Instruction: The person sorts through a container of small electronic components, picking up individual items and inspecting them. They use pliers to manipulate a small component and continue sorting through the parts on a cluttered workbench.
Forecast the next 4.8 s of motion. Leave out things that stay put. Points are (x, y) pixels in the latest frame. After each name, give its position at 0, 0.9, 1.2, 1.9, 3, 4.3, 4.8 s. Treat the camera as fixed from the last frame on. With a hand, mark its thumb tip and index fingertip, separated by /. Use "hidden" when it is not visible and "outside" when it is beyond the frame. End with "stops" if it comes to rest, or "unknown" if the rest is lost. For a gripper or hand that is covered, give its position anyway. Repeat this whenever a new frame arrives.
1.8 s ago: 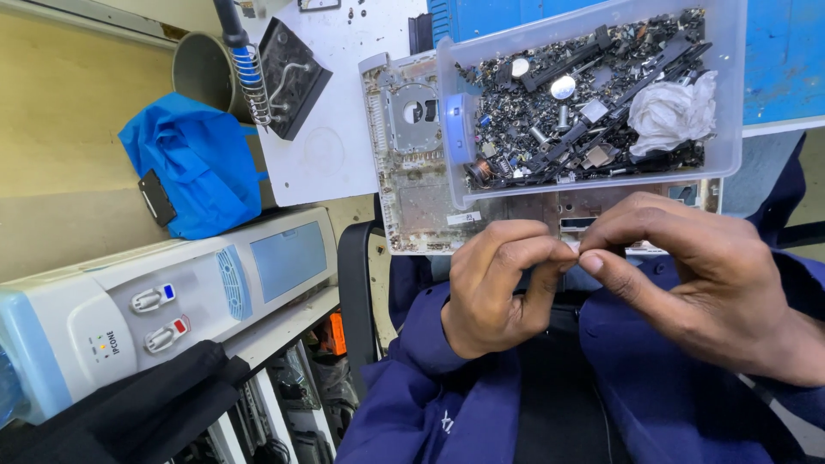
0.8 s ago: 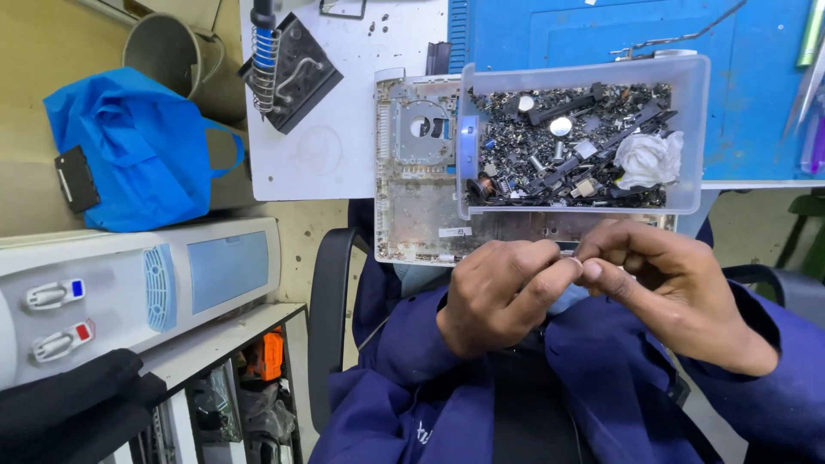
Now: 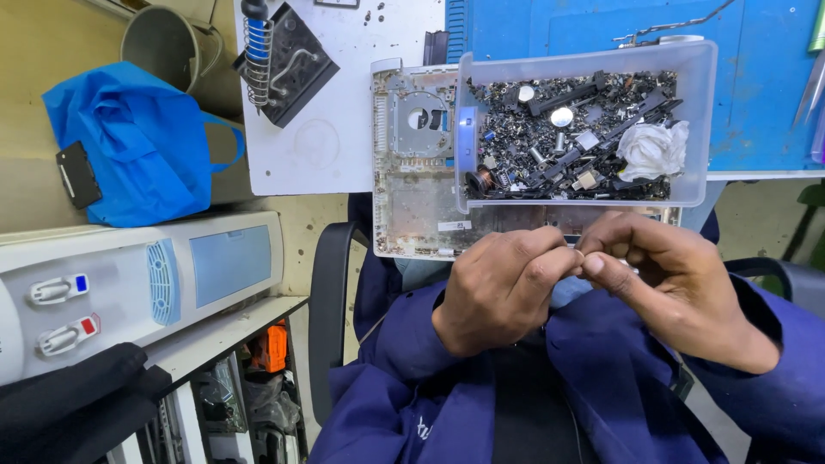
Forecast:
tiny metal component: (579, 255) (573, 256) (572, 262) hidden (566, 261) stops
silver metal tweezers: (811, 88) (811, 88) (811, 88) (811, 88) (811, 88) (811, 88) outside
left hand: (571, 258)/(573, 252) (567, 255)/(577, 253) (565, 264)/(569, 265) (573, 270)/(579, 269) (560, 273)/(572, 270) (559, 268)/(558, 264) (558, 268)/(555, 265)
right hand: (590, 261)/(585, 264) (582, 256)/(576, 256) (583, 272)/(577, 263) (589, 271)/(582, 273) (582, 275)/(573, 272) outside outside

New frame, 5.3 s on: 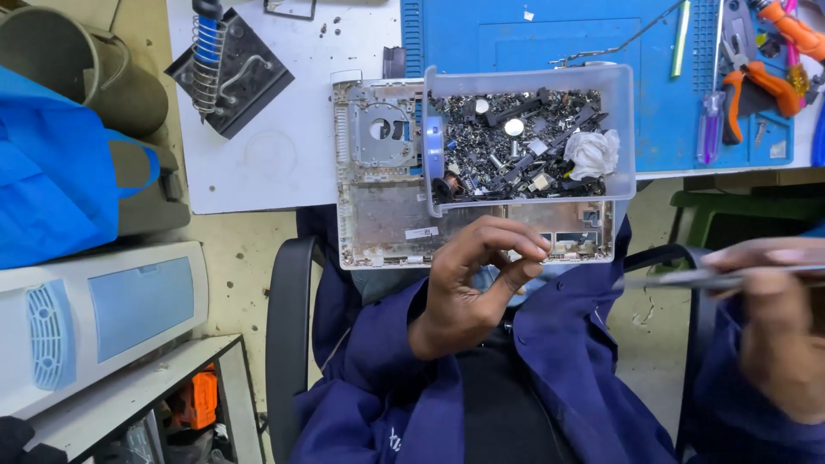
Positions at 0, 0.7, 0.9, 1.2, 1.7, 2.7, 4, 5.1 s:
tiny metal component: (544, 256) hidden hidden hidden (554, 273) hidden hidden hidden
silver metal tweezers: (715, 277) (599, 287) (601, 288) (562, 306) (551, 309) (599, 284) (668, 80) (668, 80)
orange and black pliers: (746, 72) (746, 72) (746, 72) (746, 72) (746, 72) (746, 72) hidden (610, 215)
left hand: (539, 261)/(538, 256) (559, 276)/(561, 266) (556, 271)/(557, 262) (548, 271)/(552, 266) (549, 277)/(548, 273) (554, 264)/(558, 258) (575, 288)/(579, 278) (517, 308)/(529, 243)
right hand: (715, 281)/(729, 257) (608, 290)/(618, 275) (613, 296)/(624, 273) (626, 319)/(612, 283) (573, 280)/(563, 271) (601, 291)/(596, 303) (737, 68)/(740, 60) (630, 165)/(661, 163)

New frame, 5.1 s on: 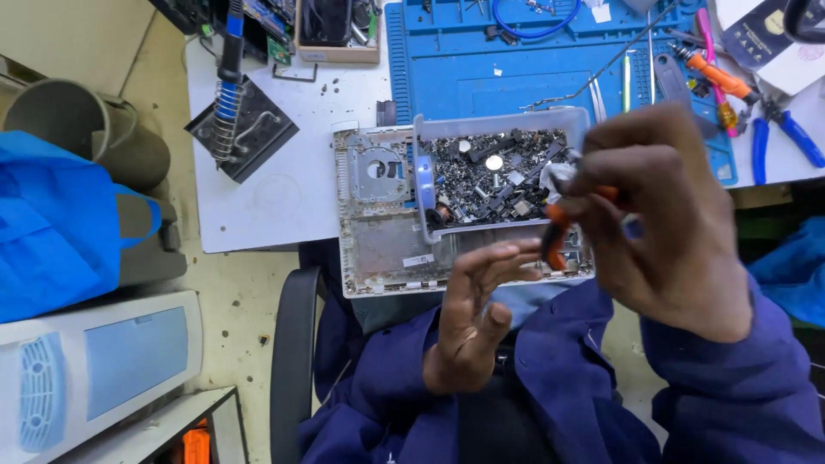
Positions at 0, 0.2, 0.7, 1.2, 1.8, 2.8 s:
tiny metal component: hidden hidden hidden (610, 248) (587, 243) (587, 235)
orange and black pliers: (566, 217) (499, 235) (579, 236) (578, 234) (560, 238) (545, 244)
left hand: (502, 306)/(508, 252) (456, 304)/(475, 260) (542, 282)/(529, 301) (566, 255)/(548, 271) (563, 254)/(525, 269) (546, 258)/(514, 258)
right hand: (578, 178)/(600, 173) (509, 203)/(523, 195) (608, 243)/(612, 232) (612, 264)/(624, 240) (589, 249)/(597, 237) (589, 239)/(605, 225)

